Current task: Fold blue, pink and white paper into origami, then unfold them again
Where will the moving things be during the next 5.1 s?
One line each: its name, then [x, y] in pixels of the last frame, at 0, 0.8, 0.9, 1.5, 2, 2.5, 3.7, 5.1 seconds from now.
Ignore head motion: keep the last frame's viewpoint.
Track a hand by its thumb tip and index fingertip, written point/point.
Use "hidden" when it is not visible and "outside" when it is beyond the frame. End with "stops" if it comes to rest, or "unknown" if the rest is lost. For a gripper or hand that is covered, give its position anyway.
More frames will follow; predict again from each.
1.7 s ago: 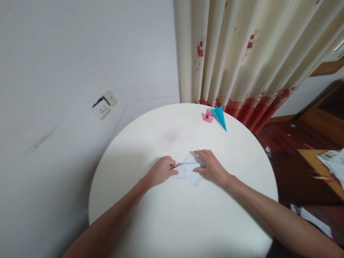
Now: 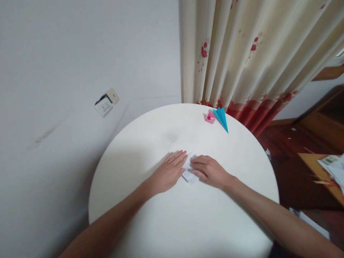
left hand: [185, 172]/[188, 159] [187, 170]/[192, 160] [186, 168]/[191, 159] [184, 163]/[186, 150] [190, 175]/[192, 156] [188, 177]/[190, 156] [180, 183]/[187, 172] [187, 164]/[190, 158]
right hand: [193, 173]/[189, 169] [195, 164]/[193, 156] [194, 167]/[190, 155] unknown

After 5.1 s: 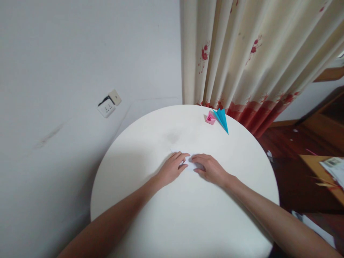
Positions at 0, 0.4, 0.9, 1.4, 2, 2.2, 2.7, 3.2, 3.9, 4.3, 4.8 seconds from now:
left hand: [187, 164]/[190, 158] [191, 176]/[193, 166] [191, 183]/[186, 161] [192, 188]/[198, 169] [191, 192]/[201, 177] [190, 190]/[198, 170] [189, 178]/[196, 171] [188, 175]/[185, 174] [189, 177]/[197, 172] [181, 176]/[198, 182] [186, 176]/[197, 182]
right hand: [196, 170]/[190, 163] [195, 170]/[190, 164] [196, 171]/[191, 164] [200, 161]/[196, 156] [199, 161]/[196, 154] [199, 161]/[199, 157] [200, 164]/[201, 159] [199, 168]/[192, 161] [199, 165]/[197, 157] [201, 164]/[197, 166] [199, 166]/[194, 167]

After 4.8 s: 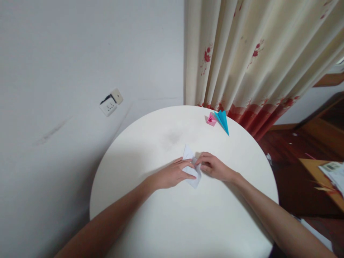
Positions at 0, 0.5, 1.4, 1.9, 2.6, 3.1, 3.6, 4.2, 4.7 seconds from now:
left hand: [186, 176]/[197, 182] [180, 175]/[194, 186] [187, 176]/[191, 182] [183, 179]/[195, 186] [186, 186]/[192, 174] [187, 184]/[192, 175] [183, 170]/[191, 168] [183, 162]/[187, 162] [184, 156]/[184, 163]
right hand: [200, 166]/[195, 167] [196, 167]/[196, 167] [194, 172]/[195, 169] [192, 167]/[194, 153] [199, 159]/[199, 170] [198, 185]/[195, 170] [198, 175]/[194, 166] [199, 163]/[197, 164] [200, 156]/[194, 157]

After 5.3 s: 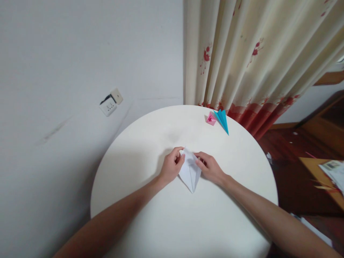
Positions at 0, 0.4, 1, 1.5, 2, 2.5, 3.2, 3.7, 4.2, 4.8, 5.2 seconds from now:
white origami paper: [190, 169] [190, 173] [186, 176] [186, 178] [188, 179] [186, 181] [184, 185] [187, 181] [190, 174] stops
left hand: [184, 155]/[185, 152] [188, 156]/[184, 165] [186, 155]/[185, 160] [189, 157]/[190, 158] [191, 160]/[188, 167] [193, 160]/[190, 166] [188, 158]/[188, 160] [182, 157]/[186, 158] [188, 171]/[193, 158] [190, 172]/[191, 154] [192, 174]/[192, 157]
right hand: [194, 161]/[191, 158] [194, 161]/[197, 169] [192, 163]/[191, 167] [190, 167]/[192, 170] [192, 164]/[199, 172] [191, 166]/[198, 174] [186, 187]/[183, 190] [187, 182]/[187, 179] [194, 172]/[191, 158] [193, 174]/[192, 157] [196, 171]/[192, 156]

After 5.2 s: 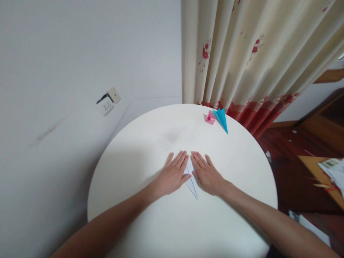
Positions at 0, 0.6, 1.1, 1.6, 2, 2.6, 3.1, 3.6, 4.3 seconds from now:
white origami paper: [190, 173] [187, 171] [189, 173] [187, 173] [188, 170] [188, 168] [189, 167] [191, 182] [187, 167]
left hand: [191, 175]/[190, 157] [183, 161]/[184, 151] [184, 169]/[180, 164] [184, 166]/[183, 166] [185, 161]/[182, 162] [188, 163]/[189, 159] [190, 164]/[191, 163] [196, 181]/[194, 181] [190, 165]/[191, 167]
right hand: [195, 171]/[191, 156] [193, 171]/[191, 157] [193, 169]/[190, 158] [194, 169]/[194, 167] [194, 166]/[195, 165] [196, 162]/[197, 161] [192, 164]/[198, 169] [195, 161]/[196, 170] [195, 157]/[199, 170]

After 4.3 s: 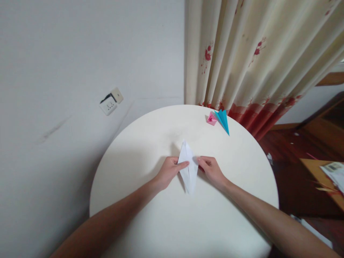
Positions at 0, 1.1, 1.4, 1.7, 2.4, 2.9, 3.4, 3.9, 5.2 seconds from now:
left hand: [191, 165]/[192, 166] [190, 162]/[190, 164] [190, 163]/[190, 162] [189, 162]/[188, 161] [191, 163]/[190, 162] [192, 163]/[191, 164] [190, 161]/[190, 161] [192, 165]/[189, 161] [185, 156]/[184, 161]
right hand: [196, 157]/[199, 169] [194, 163]/[199, 170] [196, 159]/[198, 170] [198, 158]/[197, 161] [194, 163]/[194, 165] [193, 164]/[193, 156] [196, 160]/[193, 161] [191, 166]/[192, 173] [190, 169]/[193, 176]

